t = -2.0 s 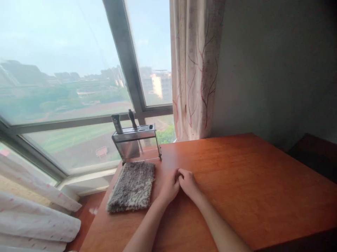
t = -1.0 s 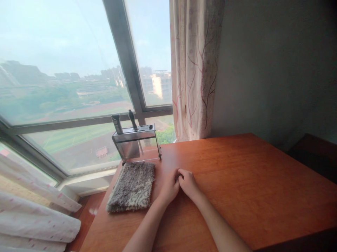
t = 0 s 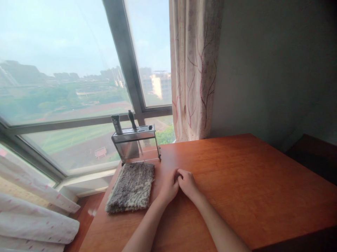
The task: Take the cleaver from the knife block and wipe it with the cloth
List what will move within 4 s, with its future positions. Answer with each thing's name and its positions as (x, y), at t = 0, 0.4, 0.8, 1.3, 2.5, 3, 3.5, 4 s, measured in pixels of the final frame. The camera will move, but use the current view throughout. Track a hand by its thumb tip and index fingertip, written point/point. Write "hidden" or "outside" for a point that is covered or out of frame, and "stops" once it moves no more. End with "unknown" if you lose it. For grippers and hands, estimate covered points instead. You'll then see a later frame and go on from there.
grey fluffy cloth: (131, 187) (131, 187) (131, 187) (131, 187) (131, 187) (137, 186) (174, 189) (177, 190)
left hand: (178, 180)/(183, 173) (178, 180)/(184, 173) (179, 180)/(184, 174) (179, 180)/(184, 173) (153, 172)/(155, 165) (137, 183)/(136, 174) (169, 189)/(168, 176) (156, 172)/(156, 163)
right hand: (180, 177)/(174, 178) (181, 177)/(174, 178) (180, 177)/(174, 178) (180, 177)/(174, 178) (178, 178)/(172, 180) (179, 178)/(173, 180) (184, 168)/(183, 163) (186, 166)/(184, 161)

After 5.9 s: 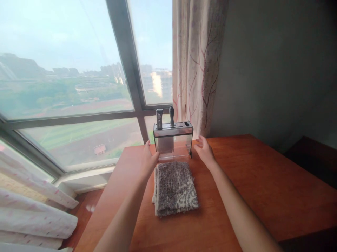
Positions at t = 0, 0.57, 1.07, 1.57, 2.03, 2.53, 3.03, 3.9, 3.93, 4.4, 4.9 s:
grey fluffy cloth: (175, 188) (173, 192) (175, 190) (182, 175) (175, 171) (180, 171) stops
steel cleaver with dark handle: (164, 138) (164, 138) (164, 138) (164, 138) (164, 138) (164, 138) (164, 138) (163, 137) (163, 137) (166, 121) (166, 129)
left hand: (157, 152)/(151, 141) (163, 170)/(163, 166) (164, 166)/(162, 161) (174, 174)/(173, 169) (168, 170)/(168, 165) (168, 168)/(168, 162) (154, 125)/(151, 122) unknown
right hand: (194, 146)/(197, 137) (181, 172)/(182, 164) (182, 169)/(184, 162) (196, 159)/(188, 157) (188, 164)/(178, 169) (188, 166)/(180, 167) (188, 165)/(182, 166) stops

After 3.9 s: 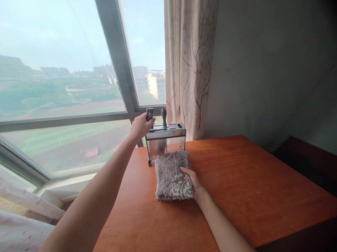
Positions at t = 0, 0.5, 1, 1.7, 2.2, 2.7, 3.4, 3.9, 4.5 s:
grey fluffy cloth: (174, 176) (173, 176) (173, 176) (175, 176) (179, 175) (175, 177) (173, 177) (180, 172) (180, 172)
steel cleaver with dark handle: (156, 139) (159, 123) (159, 132) (158, 145) (161, 166) (159, 171) (156, 172) (164, 167) (154, 161)
left hand: (155, 118)/(152, 121) (160, 104)/(156, 105) unknown
right hand: (180, 169)/(175, 168) (180, 169)/(175, 168) (180, 169)/(175, 167) (182, 165)/(175, 164) (187, 164)/(178, 164) (181, 170)/(176, 166) (179, 171)/(175, 165) (187, 164)/(180, 163) (186, 167)/(179, 164)

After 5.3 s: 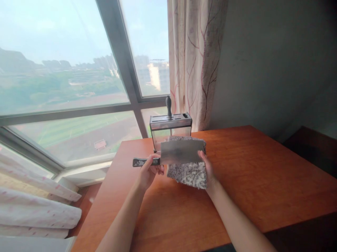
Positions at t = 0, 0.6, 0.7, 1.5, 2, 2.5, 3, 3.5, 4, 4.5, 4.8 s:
grey fluffy cloth: (187, 165) (188, 157) (182, 159) (191, 155) (181, 163) (182, 161) (205, 147) (182, 152) (191, 147) (204, 150) (201, 150)
steel cleaver with dark handle: (176, 153) (182, 149) (187, 151) (167, 150) (180, 152) (182, 153) (168, 147) (173, 152) (171, 152) (170, 150) (166, 145)
left hand: (154, 155)/(161, 161) (160, 157)/(169, 165) (164, 159)/(171, 172) (146, 152)/(149, 158) (156, 157)/(161, 167) (158, 156)/(164, 163) (145, 151)/(150, 158) (155, 154)/(160, 158) (157, 154)/(161, 157) (152, 153)/(157, 156) (148, 152)/(153, 154)
right hand: (200, 151)/(189, 149) (196, 159)/(188, 155) (191, 158)/(185, 156) (196, 154)/(192, 154) (190, 170)/(181, 162) (189, 169)/(184, 160) (206, 156)/(202, 147) (183, 172)/(177, 155) (190, 164)/(187, 147) (205, 155)/(206, 151) unknown

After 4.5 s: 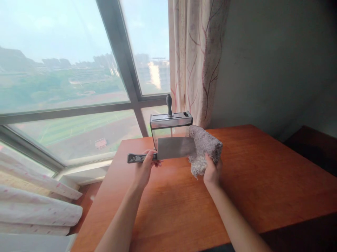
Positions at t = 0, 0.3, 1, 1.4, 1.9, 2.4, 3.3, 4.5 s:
grey fluffy cloth: (204, 149) (201, 149) (192, 150) (196, 146) (196, 149) (187, 155) (188, 151) (203, 148)
steel cleaver with dark handle: (170, 149) (166, 144) (175, 146) (176, 145) (174, 137) (183, 144) (177, 143) (178, 144)
left hand: (152, 152)/(157, 155) (148, 151)/(153, 153) (160, 158)/(166, 153) (164, 157)/(169, 151) (161, 155)/(164, 147) (165, 159)/(172, 153) (159, 156)/(167, 151) (158, 154)/(167, 150)

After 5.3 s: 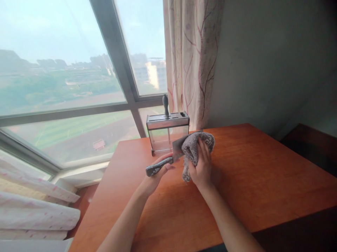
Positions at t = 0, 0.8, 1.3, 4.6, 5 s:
grey fluffy cloth: (197, 148) (190, 150) (199, 148) (196, 171) (192, 167)
steel cleaver with dark handle: (178, 150) (178, 152) (177, 148) (166, 172) (166, 174)
left hand: (169, 164)/(171, 152) (171, 166)/(172, 155) (165, 163)/(167, 151) (137, 147)/(142, 152) (151, 138)/(156, 145)
right hand: (191, 158)/(195, 142) (185, 162)/(187, 145) (191, 158)/(195, 142) (203, 157)/(197, 157) (198, 156)/(191, 157)

